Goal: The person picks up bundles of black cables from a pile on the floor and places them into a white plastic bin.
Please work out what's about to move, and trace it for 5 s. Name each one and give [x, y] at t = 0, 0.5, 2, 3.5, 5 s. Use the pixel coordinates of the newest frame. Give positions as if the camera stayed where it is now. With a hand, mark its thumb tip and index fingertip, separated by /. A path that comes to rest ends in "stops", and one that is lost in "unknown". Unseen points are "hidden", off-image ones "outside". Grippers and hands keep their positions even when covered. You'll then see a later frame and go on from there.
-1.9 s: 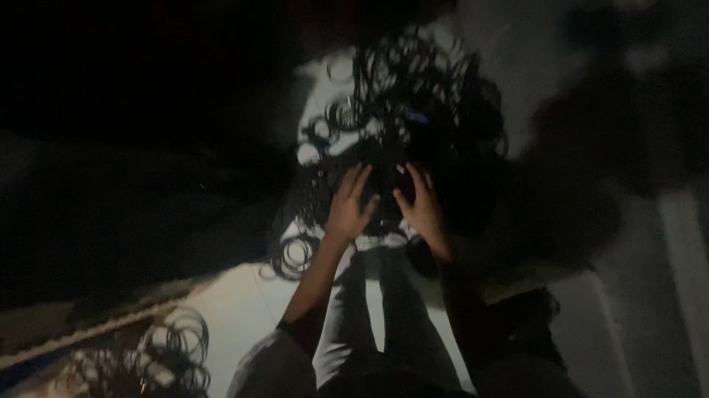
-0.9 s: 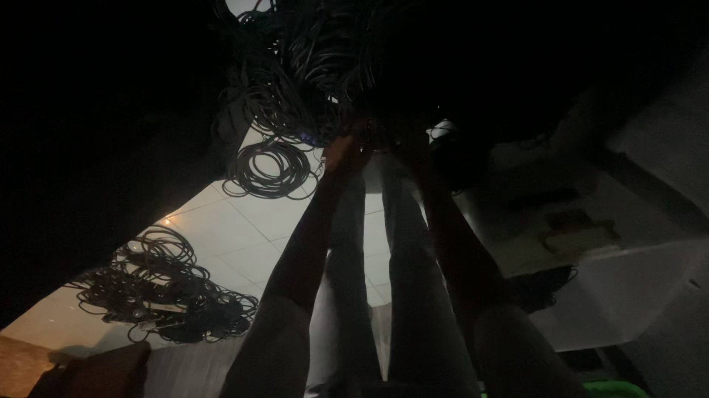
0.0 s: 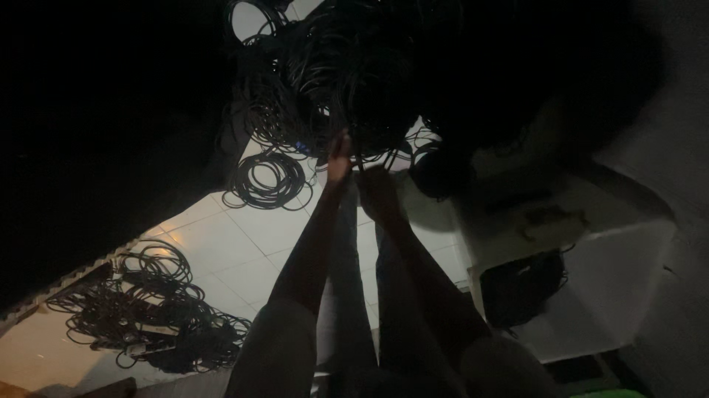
coiled black cable bundle with silver plugs: [363, 124] [358, 153] [410, 185] [388, 224] [389, 237]
left hand: [348, 132]/[337, 123] [363, 156]/[368, 149] [382, 192]/[404, 218] [391, 214]/[389, 216] [369, 220]/[379, 198]
right hand: [359, 176]/[363, 178] [353, 213]/[352, 201] [422, 174]/[416, 157] [401, 227]/[415, 214] [399, 238]/[408, 220]

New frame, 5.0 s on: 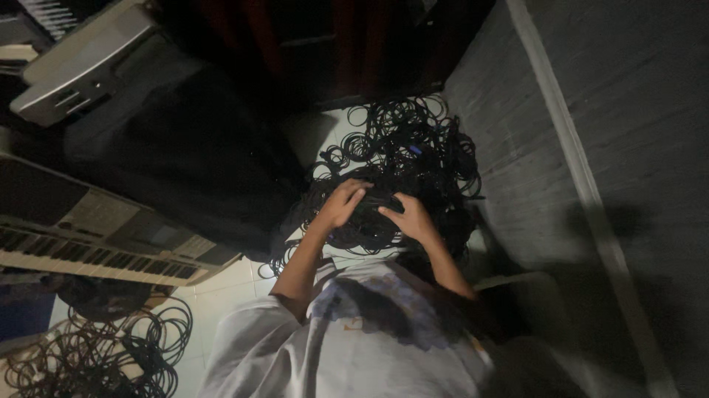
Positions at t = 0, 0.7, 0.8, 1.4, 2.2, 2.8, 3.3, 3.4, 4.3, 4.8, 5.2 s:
coiled black cable bundle with silver plugs: [374, 210] [374, 209] [377, 206] [374, 204] [383, 203] [386, 190] [388, 193] [387, 196] [399, 196] [377, 202] [371, 204]
left hand: [364, 189]/[370, 183] [357, 222]/[353, 207] [356, 219]/[357, 209] [365, 203]/[363, 172] [380, 215]/[385, 209] [348, 193]/[357, 193] [361, 207]/[362, 216] [362, 202]/[361, 210] [360, 223]/[365, 230] [353, 188]/[373, 196] [350, 187]/[375, 195]
right hand: [381, 209]/[387, 203] [393, 198]/[396, 195] [401, 192]/[404, 188] [383, 211]/[386, 201] [383, 206]/[389, 187] [420, 168]/[423, 179] [414, 175]/[419, 172] [411, 178]/[420, 171] [426, 176]/[434, 170] [387, 205]/[405, 186] [378, 231]/[389, 204]

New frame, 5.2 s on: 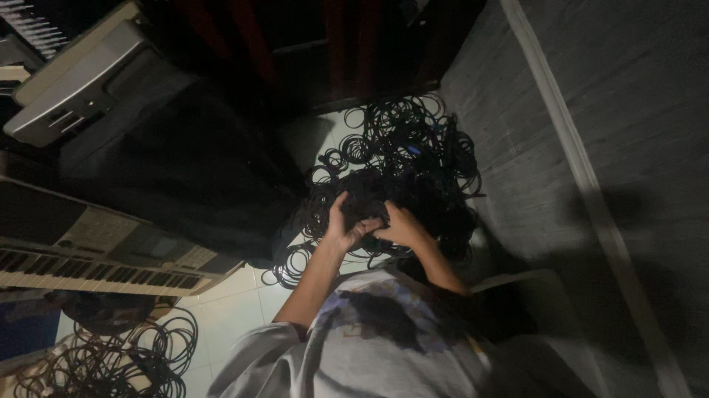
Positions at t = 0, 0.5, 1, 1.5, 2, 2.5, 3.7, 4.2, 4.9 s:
coiled black cable bundle with silver plugs: [368, 208] [378, 214] [372, 201] [382, 196] [377, 184] [385, 185] [376, 202] [379, 188] [400, 203]
left hand: [346, 192]/[371, 198] [371, 202]/[379, 201] [365, 203]/[341, 179] [357, 202]/[367, 193] [349, 198]/[343, 193] [361, 214]/[353, 198] [341, 206]/[342, 192] [341, 178]/[342, 191] [367, 204]/[371, 226]
right hand: [377, 235]/[386, 207] [385, 220]/[387, 210] [391, 205]/[389, 197] [408, 202]/[401, 195] [410, 191]/[413, 187] [392, 208]/[406, 191] [396, 200]/[404, 209] [416, 190]/[421, 204] [428, 204]/[426, 220]

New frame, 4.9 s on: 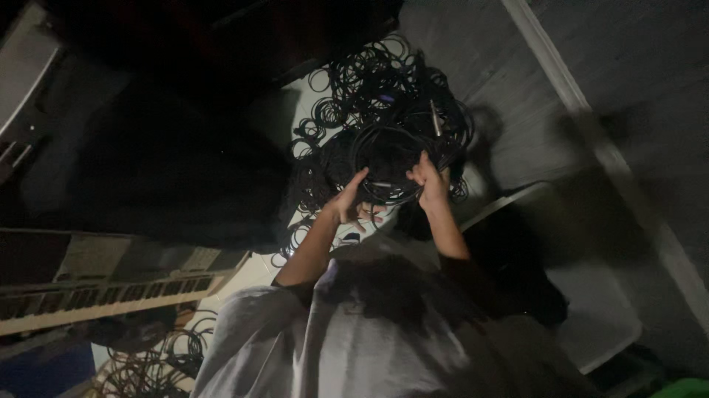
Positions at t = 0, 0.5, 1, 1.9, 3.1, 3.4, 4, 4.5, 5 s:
coiled black cable bundle with silver plugs: [397, 160] [420, 185] [465, 244] [508, 295] [525, 288] [523, 283] [522, 262] [521, 257] [514, 260]
left hand: [364, 170]/[376, 192] [383, 179]/[402, 190] [453, 215]/[448, 229] [491, 272]/[490, 276] [515, 270]/[503, 264] [510, 279]/[514, 258] [525, 254]/[516, 236] [517, 255]/[515, 231] [501, 280]/[512, 245]
right hand: [424, 154]/[427, 170] [446, 205]/[445, 214] [481, 275]/[481, 264] [511, 320]/[509, 317] [538, 313]/[540, 310] [528, 302]/[524, 299] [520, 276]/[516, 277] [517, 268]/[534, 277] [500, 271]/[522, 274]

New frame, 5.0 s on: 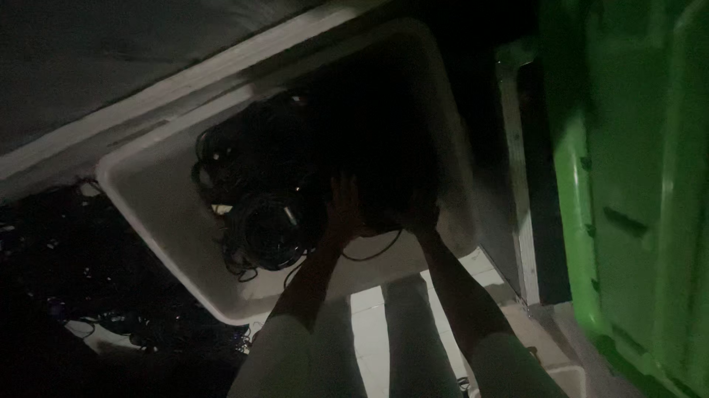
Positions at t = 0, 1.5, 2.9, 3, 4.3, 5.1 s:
coiled black cable bundle with silver plugs: [380, 186] [368, 230] hidden hidden hidden hidden
left hand: [382, 230]/[355, 178] [360, 303]/[354, 273] outside outside outside outside
right hand: [383, 210]/[416, 177] [363, 269]/[389, 231] outside outside outside outside

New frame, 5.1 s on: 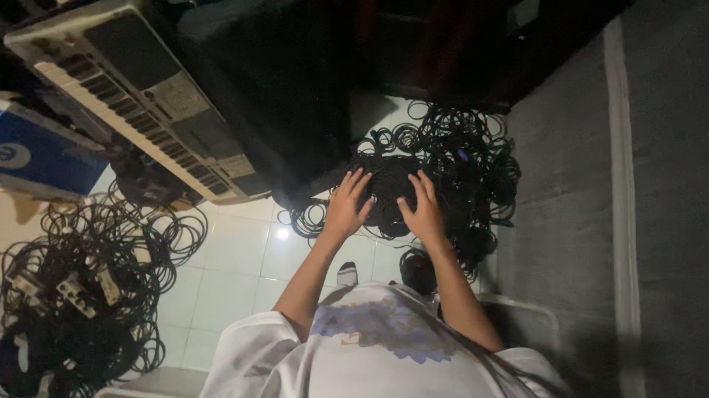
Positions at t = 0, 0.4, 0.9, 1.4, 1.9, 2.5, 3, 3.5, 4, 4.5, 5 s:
small black cable coil: hidden hidden hidden hidden hidden [370, 226] [369, 231] [370, 232] [372, 231] [356, 235] [362, 252]
left hand: [372, 202]/[368, 174] [363, 192]/[360, 163] [367, 184]/[367, 154] [356, 213]/[356, 186] [353, 224]/[358, 200] [357, 237]/[358, 221] [362, 237]/[361, 224] [361, 236]/[359, 227] [359, 241]/[363, 235] [341, 255]/[350, 243] [356, 255]/[360, 253]
right hand: [400, 200]/[410, 175] [388, 192]/[401, 168] [401, 186]/[416, 163] [384, 215]/[397, 195] [375, 218]/[387, 202] [368, 243]/[374, 237] [357, 238]/[363, 227] [363, 246]/[367, 243] [349, 253]/[350, 252] [338, 255]/[342, 249] [362, 260]/[365, 258]

